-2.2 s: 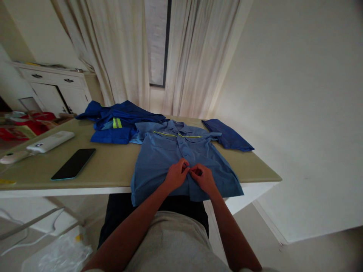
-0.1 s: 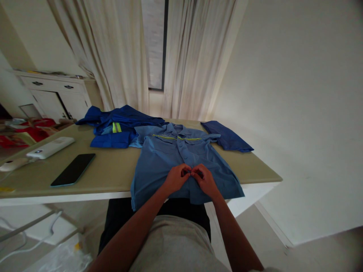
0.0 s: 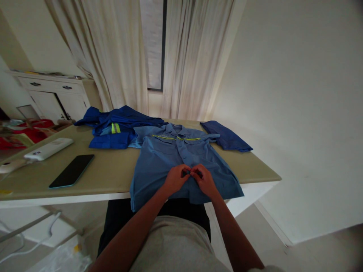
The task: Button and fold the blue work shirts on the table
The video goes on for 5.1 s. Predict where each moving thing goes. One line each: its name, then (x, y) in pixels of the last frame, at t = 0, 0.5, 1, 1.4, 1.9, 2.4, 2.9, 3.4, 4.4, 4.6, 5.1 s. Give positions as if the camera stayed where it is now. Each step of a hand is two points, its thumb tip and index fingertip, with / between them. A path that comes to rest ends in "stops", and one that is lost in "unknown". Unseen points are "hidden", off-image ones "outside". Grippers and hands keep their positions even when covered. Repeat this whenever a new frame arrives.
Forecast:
left hand: (189, 175)/(191, 171) (187, 172)/(188, 171) (182, 169)/(185, 165) (157, 185)/(158, 172) (139, 204)/(151, 191) (141, 208)/(152, 201) (166, 203)/(177, 198) (179, 176)/(186, 172) (176, 136)/(176, 137) (176, 135)/(176, 137) (168, 130)/(168, 129)
right hand: (192, 172)/(191, 174) (191, 169)/(190, 171) (196, 195)/(196, 175) (214, 199)/(204, 181) (226, 200)/(213, 179) (223, 201)/(212, 183) (213, 203)/(197, 189) (199, 202)/(196, 189) (184, 132)/(179, 129) (183, 132)/(181, 131) (180, 131)/(181, 126)

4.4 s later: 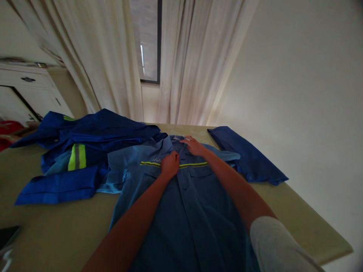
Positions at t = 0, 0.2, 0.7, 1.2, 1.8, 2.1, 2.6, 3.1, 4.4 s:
gray-blue short-sleeved work shirt with yellow stripe: (183, 196) (182, 195) (179, 190) (178, 189) (177, 191) (176, 191) (176, 190) (178, 190) (177, 193)
left hand: (177, 156)/(177, 156) (176, 155)/(177, 156) (166, 148)/(165, 144) (148, 147)/(140, 153) (130, 143)/(119, 151) (153, 140)/(151, 141) (165, 138)/(163, 137) (164, 144)/(165, 144) (141, 140)/(135, 137)
right hand: (187, 147)/(181, 143) (186, 147)/(184, 145) (182, 143)/(183, 137) (182, 143)/(185, 138) (182, 143)/(184, 138) (182, 143)/(184, 138) (184, 141)/(186, 141) (189, 142)/(189, 142) (167, 154)/(166, 149)

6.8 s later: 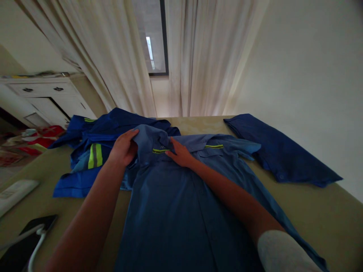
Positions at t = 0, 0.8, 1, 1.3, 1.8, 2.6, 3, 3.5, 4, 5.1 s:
left hand: (141, 129)/(140, 132) (153, 132)/(152, 129) (160, 136)/(159, 132) (161, 155)/(161, 153) (152, 160)/(150, 158) (169, 147)/(167, 140) (228, 193)/(228, 173) (215, 148)/(212, 139) (196, 128)/(201, 133) (197, 144)/(205, 141)
right hand: (166, 150)/(167, 137) (162, 151)/(157, 142) (162, 147)/(157, 142) (168, 134)/(165, 138) (169, 144)/(170, 141) (236, 147)/(244, 145) (246, 140)/(251, 133) (238, 145)/(238, 142) (220, 163)/(209, 150) (227, 155)/(221, 146)

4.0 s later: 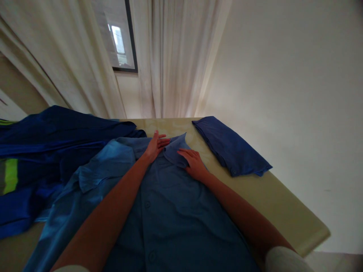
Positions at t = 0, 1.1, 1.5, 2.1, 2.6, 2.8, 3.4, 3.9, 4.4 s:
left hand: (161, 131)/(169, 136) (165, 148)/(173, 144) (171, 149)/(173, 144) stops
right hand: (187, 165)/(176, 154) (193, 157)/(187, 148) (194, 155)/(190, 149) (194, 157)/(190, 149) (195, 158)/(189, 152) (199, 156)/(194, 155) (193, 152)/(189, 145) (176, 171)/(178, 154) (176, 171)/(178, 154)

